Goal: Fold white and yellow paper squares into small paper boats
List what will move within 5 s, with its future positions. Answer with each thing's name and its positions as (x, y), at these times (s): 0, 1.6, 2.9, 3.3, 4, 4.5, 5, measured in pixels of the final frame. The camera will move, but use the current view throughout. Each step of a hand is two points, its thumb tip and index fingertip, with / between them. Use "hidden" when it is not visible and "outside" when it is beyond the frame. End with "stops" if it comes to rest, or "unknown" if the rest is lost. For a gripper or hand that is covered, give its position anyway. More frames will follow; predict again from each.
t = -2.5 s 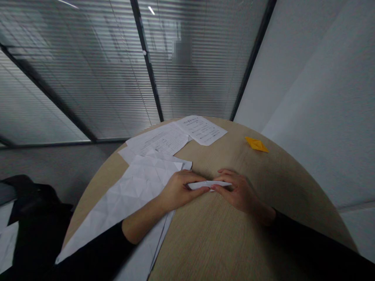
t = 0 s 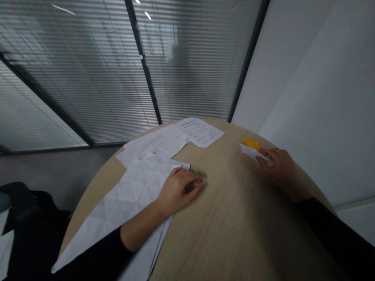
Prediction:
creased white paper sheet: (124, 211) (136, 220) (213, 204) (214, 202) (211, 182) (213, 179) (214, 176)
left hand: (202, 185)/(204, 181) (150, 162)/(144, 163) (209, 196)/(209, 171) (209, 228)/(218, 198) (209, 216)/(213, 189) (203, 208)/(211, 196) (202, 187)/(201, 180)
right hand: (258, 156)/(259, 151) (229, 181)/(222, 167) (216, 183)/(214, 160) (221, 172)/(218, 156) (232, 217)/(221, 193) (233, 208)/(221, 186) (241, 182)/(238, 183)

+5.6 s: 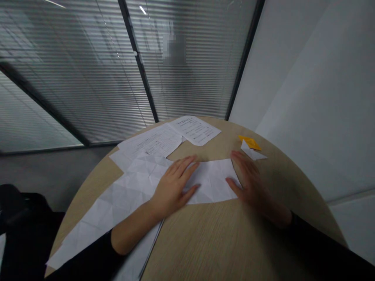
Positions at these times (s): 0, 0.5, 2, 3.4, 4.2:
creased white paper sheet: (210, 182) (211, 184) (212, 179) (209, 197) (206, 195)
left hand: (197, 185)/(201, 164) (201, 205)/(210, 180) (197, 185)/(196, 187) (201, 194)/(209, 187) (193, 181)/(196, 167)
right hand: (228, 178)/(230, 156) (221, 193)/(217, 168) (227, 215)/(218, 193) (222, 191)/(210, 183) (218, 210)/(206, 182)

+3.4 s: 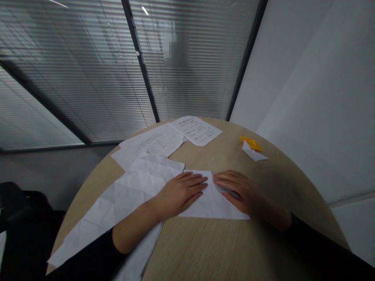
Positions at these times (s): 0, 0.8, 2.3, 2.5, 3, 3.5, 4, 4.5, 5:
creased white paper sheet: (210, 197) (206, 195) (211, 192) (210, 192) (210, 190) (212, 193) (212, 189) (211, 188) (212, 191)
left hand: (202, 194)/(210, 188) (194, 181)/(197, 167) (195, 187)/(203, 185) (196, 192)/(206, 189) (197, 190)/(203, 179) (199, 188)/(202, 182) (197, 195)/(199, 196) (195, 188)/(198, 167) (194, 184)/(197, 170)
right hand: (223, 192)/(211, 183) (219, 211)/(207, 182) (231, 185)/(220, 178) (222, 197)/(208, 179) (226, 189)/(218, 170) (229, 185)/(225, 183) (226, 201)/(221, 190) (226, 186)/(224, 171) (230, 182)/(223, 176)

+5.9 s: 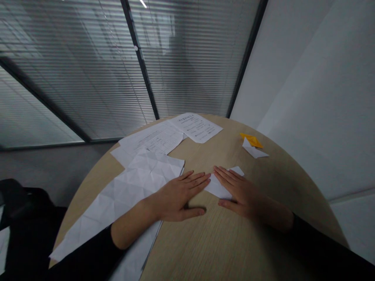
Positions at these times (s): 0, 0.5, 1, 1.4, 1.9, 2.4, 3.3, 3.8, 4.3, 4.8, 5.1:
creased white paper sheet: (218, 186) (219, 184) (216, 186) (212, 188) (211, 180) (211, 177) (210, 182) (208, 184) (210, 185) (209, 187) (208, 181)
left hand: (203, 215)/(214, 181) (203, 200)/(212, 183) (198, 192)/(206, 179) (200, 191)/(205, 181) (202, 189)/(204, 179) (202, 189)/(204, 184) (199, 182)/(201, 185) (192, 182)/(197, 183) (196, 186)/(200, 186) (204, 200)/(203, 183) (204, 201)/(206, 186)
right hand: (219, 201)/(212, 173) (231, 178)/(223, 163) (229, 179)/(219, 172) (222, 189)/(213, 184) (213, 193)/(205, 187) (218, 184)/(211, 187) (218, 180)/(214, 182) (217, 189)/(211, 189) (219, 191)/(209, 187) (227, 190)/(221, 185) (226, 182)/(224, 183)

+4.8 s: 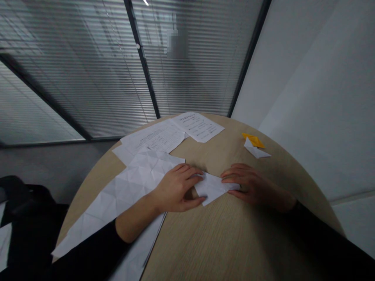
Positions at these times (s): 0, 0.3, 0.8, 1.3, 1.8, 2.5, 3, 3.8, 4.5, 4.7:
creased white paper sheet: (211, 187) (210, 180) (209, 178) (208, 175) (210, 178) (207, 182) (206, 183) (204, 184) (202, 184) (201, 184)
left hand: (205, 200)/(205, 182) (206, 200)/(208, 185) (204, 195)/(206, 184) (202, 183)/(203, 182) (203, 185)/(204, 180) (195, 176)/(199, 176) (191, 175)/(193, 163) (195, 170)/(195, 165) (198, 172)/(198, 169) (197, 171)/(198, 169)
right hand: (228, 189)/(222, 185) (228, 181)/(225, 183) (227, 181)/(225, 182) (228, 184)/(223, 182) (227, 179)/(223, 181) (228, 181)/(223, 182) (227, 180)/(221, 176) (218, 182)/(212, 174) (210, 179)/(209, 175) (209, 178)/(212, 175)

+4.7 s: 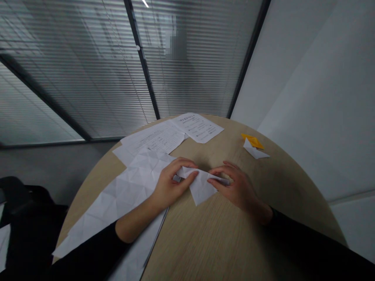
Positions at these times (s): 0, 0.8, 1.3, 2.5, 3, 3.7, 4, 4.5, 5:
creased white paper sheet: (201, 184) (197, 194) (213, 198) (208, 179) stops
left hand: (197, 172)/(197, 169) (207, 192)/(211, 189) (204, 205)/(206, 198) (199, 178)/(199, 169) (199, 177)/(196, 181) (195, 181)/(197, 182) (197, 192)/(205, 192) (203, 192)/(205, 192) (198, 185)/(202, 176)
right hand: (209, 179)/(211, 176) (211, 185)/(213, 187) (217, 186)/(219, 189) (220, 174)/(223, 177) (218, 175)/(219, 175) (219, 177)/(218, 181) (224, 183)/(214, 185) (207, 195)/(201, 173) (214, 181)/(207, 164)

